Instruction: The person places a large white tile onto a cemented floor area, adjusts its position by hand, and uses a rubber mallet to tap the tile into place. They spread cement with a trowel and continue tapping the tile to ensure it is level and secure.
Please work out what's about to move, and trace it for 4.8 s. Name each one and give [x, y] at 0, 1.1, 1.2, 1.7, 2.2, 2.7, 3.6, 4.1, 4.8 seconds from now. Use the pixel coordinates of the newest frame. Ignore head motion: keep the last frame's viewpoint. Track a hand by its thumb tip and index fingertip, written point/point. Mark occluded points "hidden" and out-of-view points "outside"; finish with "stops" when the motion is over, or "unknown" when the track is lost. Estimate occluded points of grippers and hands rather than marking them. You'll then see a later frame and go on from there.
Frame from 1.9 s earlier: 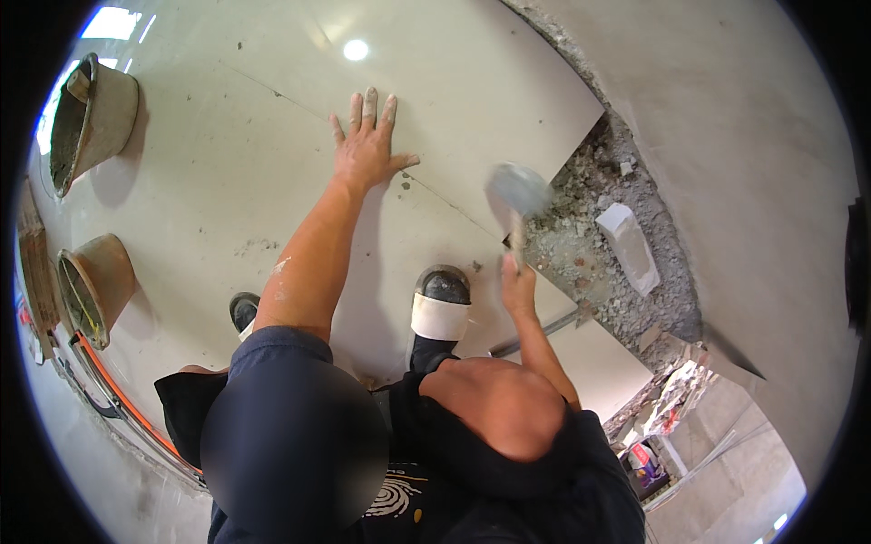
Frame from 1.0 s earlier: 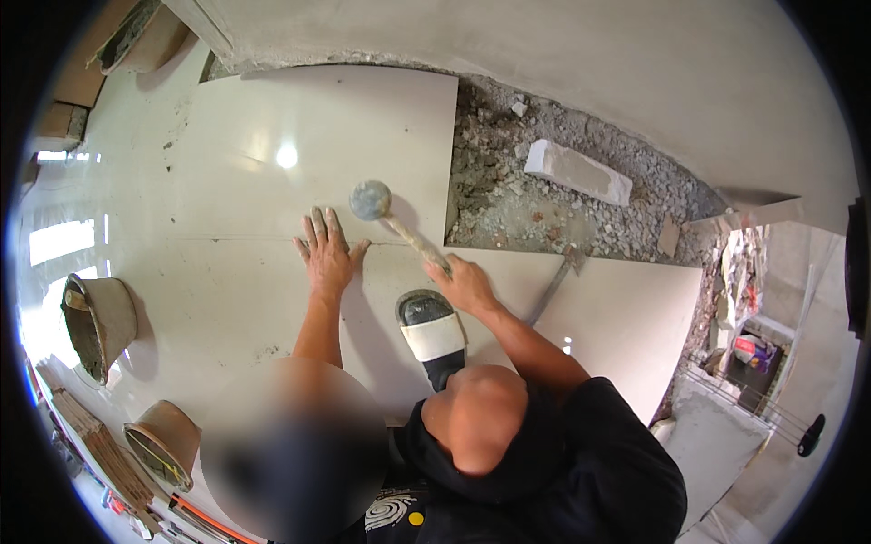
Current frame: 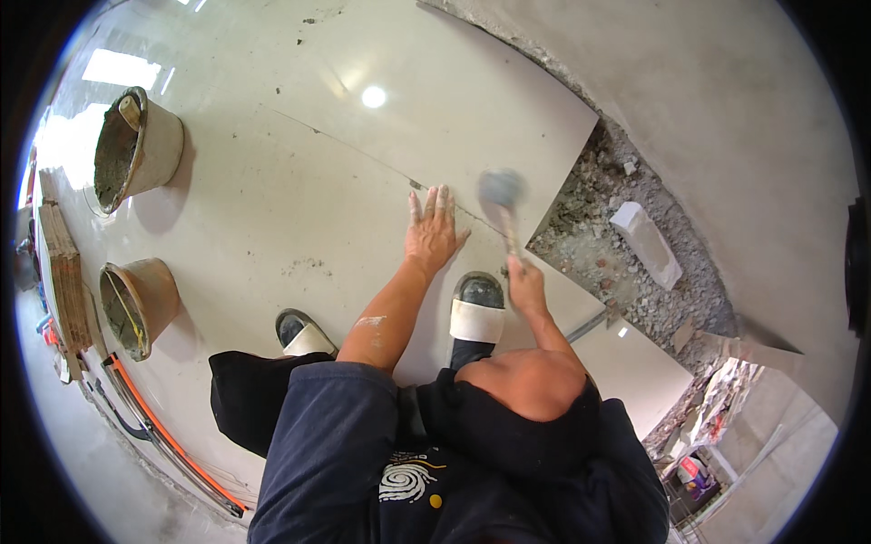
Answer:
rubber mallet with wooden handle: [506, 214] [572, 219] [552, 205] [559, 211] [569, 155] [512, 124] [427, 37] [424, 34] [442, 60]
right hand: [515, 254]/[517, 257] [550, 255]/[544, 264] [542, 254]/[540, 268] [542, 243]/[538, 260] [557, 224]/[549, 233] [519, 169]/[516, 182] [433, 78]/[440, 98] [411, 79]/[425, 98] [431, 136]/[445, 147]

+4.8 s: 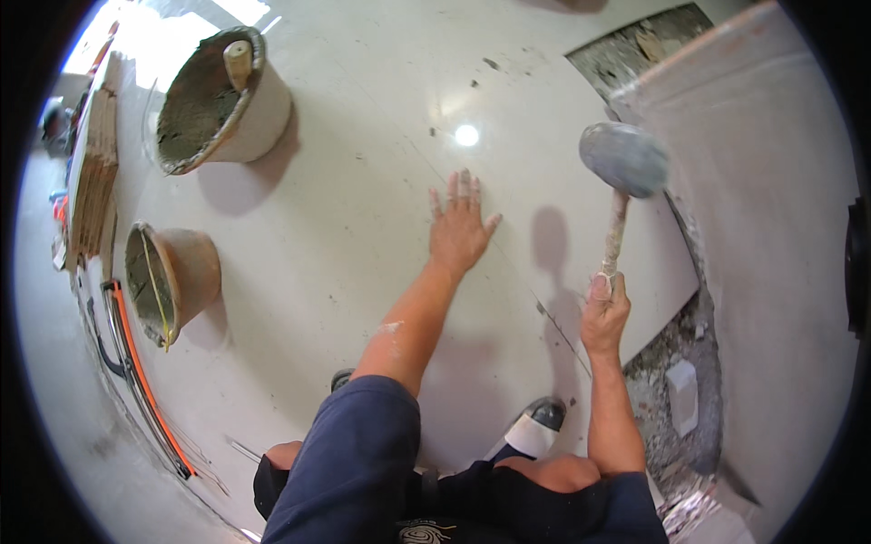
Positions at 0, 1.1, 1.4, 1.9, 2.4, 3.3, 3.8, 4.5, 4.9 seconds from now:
rubber mallet with wooden handle: [619, 199] [601, 278] [693, 293] [637, 229] [667, 157] [645, 270] [689, 338] [657, 301] [640, 338]
left hand: [496, 214]/[470, 178] [510, 297]/[502, 248] [574, 283]/[570, 233] [585, 291]/[588, 243] [579, 295]/[589, 245] [570, 295]/[584, 242] [568, 295]/[584, 239] [568, 293]/[583, 239] [540, 307]/[547, 240]
right hand: [583, 277]/[582, 283] [590, 324]/[589, 327] [640, 347]/[627, 344] [640, 280]/[628, 288] [630, 206]/[621, 220] [638, 317]/[630, 328] [655, 353]/[636, 357] [633, 346]/[626, 347] [610, 374]/[602, 377]

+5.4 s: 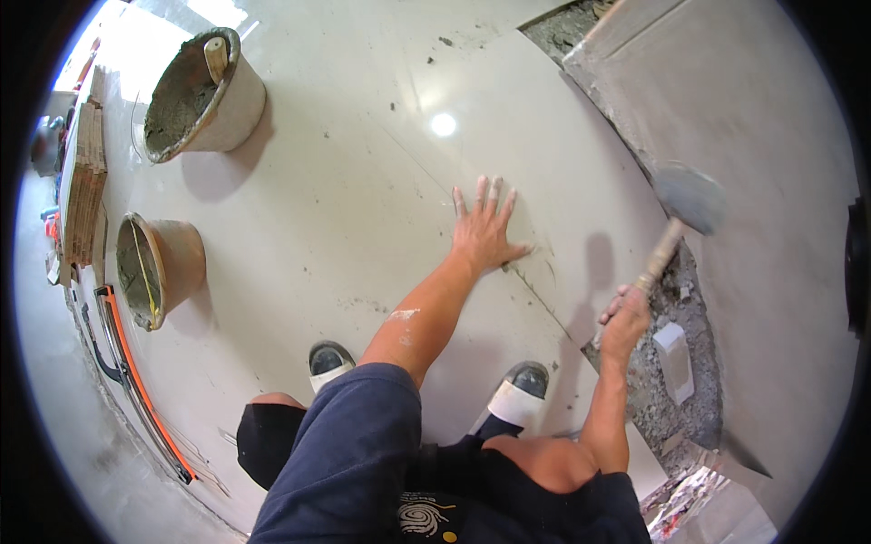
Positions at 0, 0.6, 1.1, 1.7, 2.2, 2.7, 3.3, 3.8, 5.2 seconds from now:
rubber mallet with wooden handle: [675, 227] [577, 199] [599, 173] [641, 185] [651, 180] [557, 178] [518, 182] [503, 193] [566, 303]
left hand: [526, 241]/[507, 180] [476, 124]/[440, 91] unknown
right hand: [629, 294]/[612, 297] [582, 247]/[576, 262] [565, 211]/[563, 229] [590, 239]/[581, 248] [596, 236]/[586, 242] [553, 236]/[560, 250] [520, 237]/[536, 247] [518, 242]/[532, 256] [553, 358]/[557, 366]

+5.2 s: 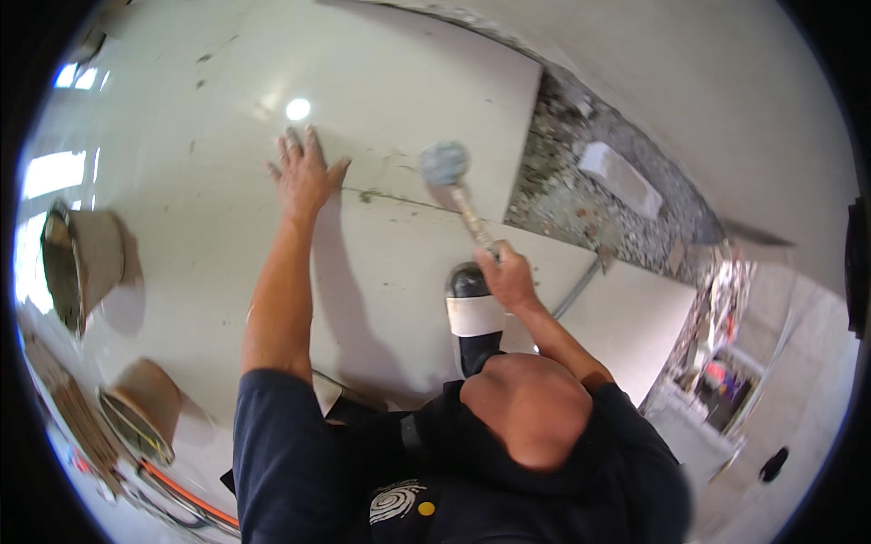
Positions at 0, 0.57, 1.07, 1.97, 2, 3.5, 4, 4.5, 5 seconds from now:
rubber mallet with wooden handle: [456, 190] [523, 97] [466, 74] [520, 143] [539, 142] [409, 53] [411, 84] [395, 91] [377, 76]
left hand: [349, 161]/[308, 126] [396, 137]/[358, 90] [346, 107]/[302, 75] [308, 120]/[264, 97] [303, 116]/[259, 97] [270, 85]/[229, 87] [265, 115]/[226, 109] [269, 115]/[229, 109] [260, 129]/[233, 115]
right hand: [477, 251]/[492, 253] [492, 157]/[501, 163] [479, 139]/[491, 149] [519, 195]/[508, 210] [533, 194]/[520, 208] [421, 130]/[435, 132] [424, 156]/[437, 157] [415, 152]/[436, 156] [409, 124]/[437, 130]

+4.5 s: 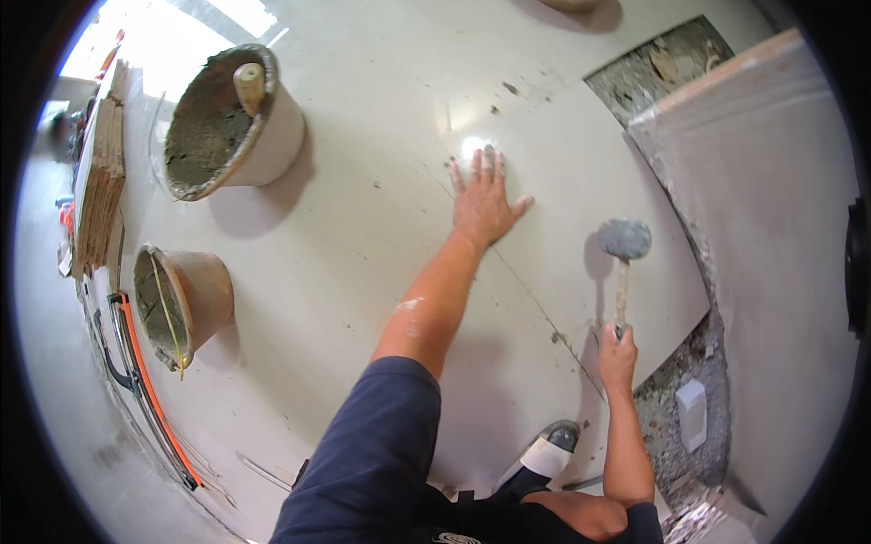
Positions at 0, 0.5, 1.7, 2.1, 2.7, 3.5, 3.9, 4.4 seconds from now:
rubber mallet with wooden handle: [623, 264] [621, 243] [610, 236] [616, 226] [600, 204] [614, 232] [617, 248] [610, 236]
right hand: [606, 326]/[611, 334] [621, 305]/[627, 317] [605, 299]/[609, 307] [627, 294]/[638, 300] [636, 246]/[660, 245] [612, 288]/[646, 292] [617, 308]/[648, 312] [614, 295]/[634, 300]

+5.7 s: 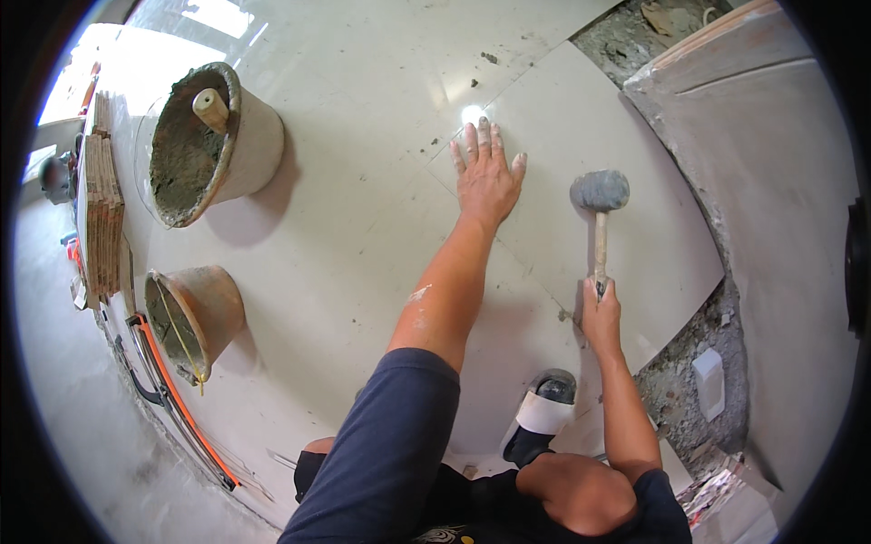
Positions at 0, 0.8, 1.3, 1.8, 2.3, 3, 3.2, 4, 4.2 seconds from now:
rubber mallet with wooden handle: [600, 218] [600, 229] [648, 234] [641, 270] [595, 280] [645, 373] [632, 341] [491, 355] [491, 355]
right hand: [589, 280]/[595, 281] [596, 293]/[603, 292] [633, 300]/[635, 298] [624, 332]/[623, 332] [590, 340]/[597, 337] [612, 416]/[611, 417] [610, 393]/[610, 397] [623, 360]/[621, 365] [620, 356]/[614, 365]

